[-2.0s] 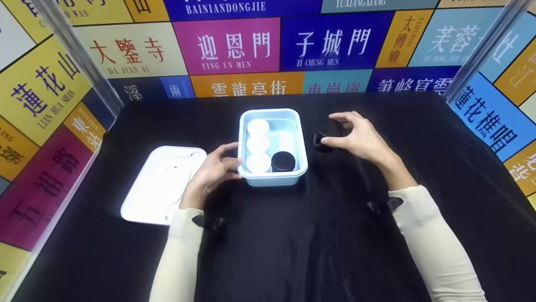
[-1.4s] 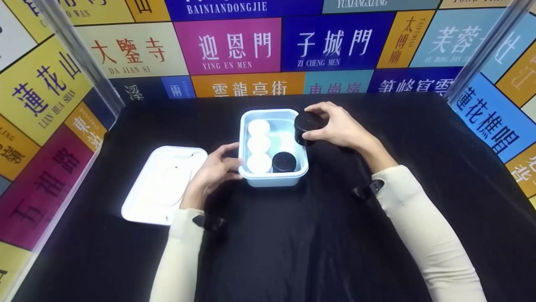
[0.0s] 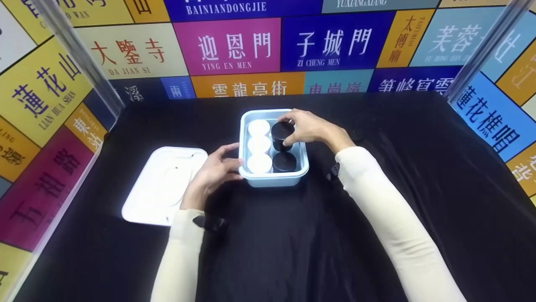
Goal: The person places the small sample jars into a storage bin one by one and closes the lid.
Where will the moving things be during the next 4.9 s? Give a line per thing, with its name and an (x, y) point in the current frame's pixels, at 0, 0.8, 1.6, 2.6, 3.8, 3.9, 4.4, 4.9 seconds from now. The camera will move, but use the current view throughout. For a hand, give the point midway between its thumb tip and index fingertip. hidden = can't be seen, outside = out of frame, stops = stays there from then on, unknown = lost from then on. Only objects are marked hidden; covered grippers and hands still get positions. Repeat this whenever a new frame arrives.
small black jar: (353, 138) (353, 138) (353, 138) hidden (352, 138) (351, 138) (343, 130) (330, 118)
right hand: (285, 130) (287, 139) (291, 127) (338, 121) (355, 128) (355, 128) (349, 119) (334, 108)

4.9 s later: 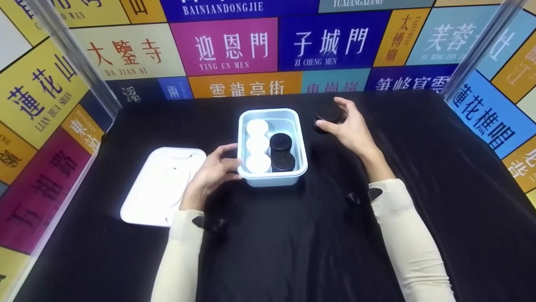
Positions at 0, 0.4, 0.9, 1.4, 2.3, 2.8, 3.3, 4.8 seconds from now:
small black jar: (328, 117) (309, 107) (292, 106) (284, 109) (281, 116) (279, 120) (278, 122) (281, 128)
left hand: (245, 150) (245, 151) (245, 152) (245, 152) (245, 152) (245, 152) (245, 152) (210, 145)
right hand: (331, 107) (312, 100) (295, 100) (288, 102) (287, 110) (285, 115) (284, 118) (242, 119)

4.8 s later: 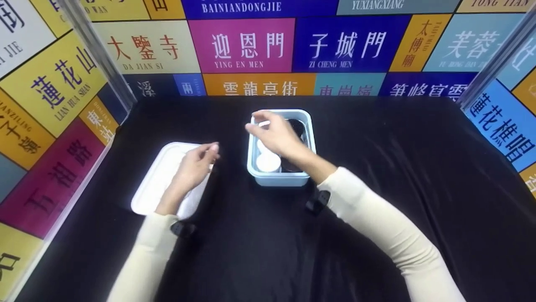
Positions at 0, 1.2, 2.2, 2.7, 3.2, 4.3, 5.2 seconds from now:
white plastic bin lid: (172, 180) (175, 181) (186, 157) (209, 125) (225, 119) (270, 125) (284, 138)
left hand: (221, 142) (156, 156) (160, 143) (165, 118) (187, 117) (238, 131) (260, 149)
right hand: (255, 118) (214, 174) (228, 150) (252, 121) (278, 115) (313, 122) (319, 146)

